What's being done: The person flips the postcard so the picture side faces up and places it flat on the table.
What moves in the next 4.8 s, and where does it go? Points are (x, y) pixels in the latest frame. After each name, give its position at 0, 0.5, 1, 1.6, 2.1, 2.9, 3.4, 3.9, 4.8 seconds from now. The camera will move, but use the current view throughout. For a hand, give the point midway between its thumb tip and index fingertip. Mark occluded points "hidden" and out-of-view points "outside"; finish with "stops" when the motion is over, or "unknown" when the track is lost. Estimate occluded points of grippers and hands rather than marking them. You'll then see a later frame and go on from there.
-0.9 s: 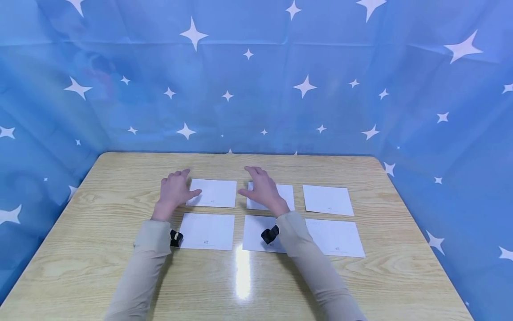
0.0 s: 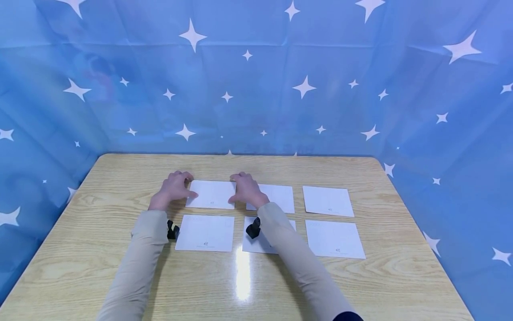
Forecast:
red postcard with four large white characters and white back: (212, 194) (211, 193) (211, 193) (209, 186) (209, 184) (209, 181) stops
left hand: (200, 187) (199, 186) (197, 186) (192, 180) (192, 178) (191, 180) (191, 180) (190, 180) (189, 176)
right hand: (234, 190) (235, 189) (237, 185) (237, 181) (238, 178) stops

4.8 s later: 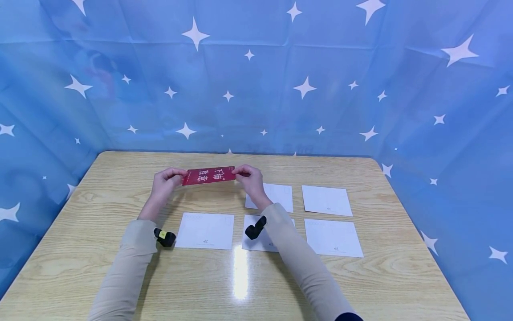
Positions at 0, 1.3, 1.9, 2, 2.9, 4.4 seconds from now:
red postcard with four large white characters and white back: (209, 176) (211, 180) (211, 185) (212, 185) (212, 189) (212, 191)
left hand: (189, 175) (194, 175) (197, 179) (198, 180) (199, 183) (222, 177)
right hand: (239, 173) (239, 177) (238, 183) (238, 184) (237, 192) (261, 180)

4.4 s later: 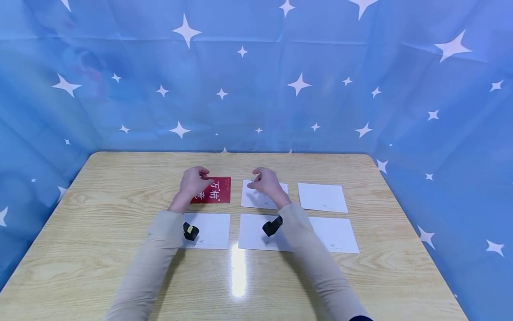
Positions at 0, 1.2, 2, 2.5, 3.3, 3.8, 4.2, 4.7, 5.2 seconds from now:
red postcard with small white text and white back: (265, 195) (265, 195) (266, 194) (267, 193) (268, 183) stops
left hand: (217, 177) (253, 186) (255, 185) (255, 186) (252, 179) stops
right hand: (256, 179) (283, 188) (283, 191) (290, 191) (299, 185) (299, 183) (297, 180) stops

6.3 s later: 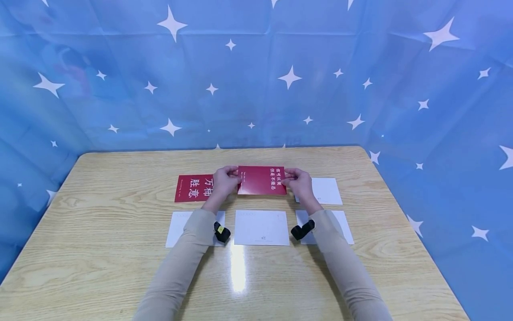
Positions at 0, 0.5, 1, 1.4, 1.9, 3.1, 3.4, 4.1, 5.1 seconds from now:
blue postcard with white text and white back: (317, 191) (317, 191) (317, 191) (317, 191) (317, 191) (317, 191) (317, 191) (318, 191) (324, 181)
left hand: (246, 173) (246, 175) (248, 184) (250, 186) (250, 186) (298, 186) (308, 190) (303, 191) (305, 180)
right hand: (289, 175) (288, 177) (285, 181) (284, 183) (284, 185) (333, 182) (339, 186) (341, 192) (354, 182)

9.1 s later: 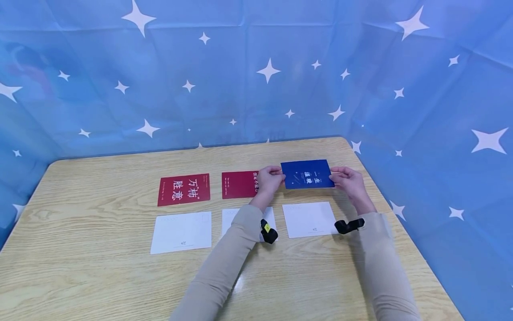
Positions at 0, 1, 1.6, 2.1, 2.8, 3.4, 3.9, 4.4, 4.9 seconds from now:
left hand: (291, 173) (287, 178) (291, 183) (289, 180) (260, 173) (224, 179) (191, 194) (166, 213) (161, 222)
right hand: (337, 174) (329, 176) (328, 180) (328, 181) (309, 175) (279, 178) (246, 193) (224, 211) (216, 216)

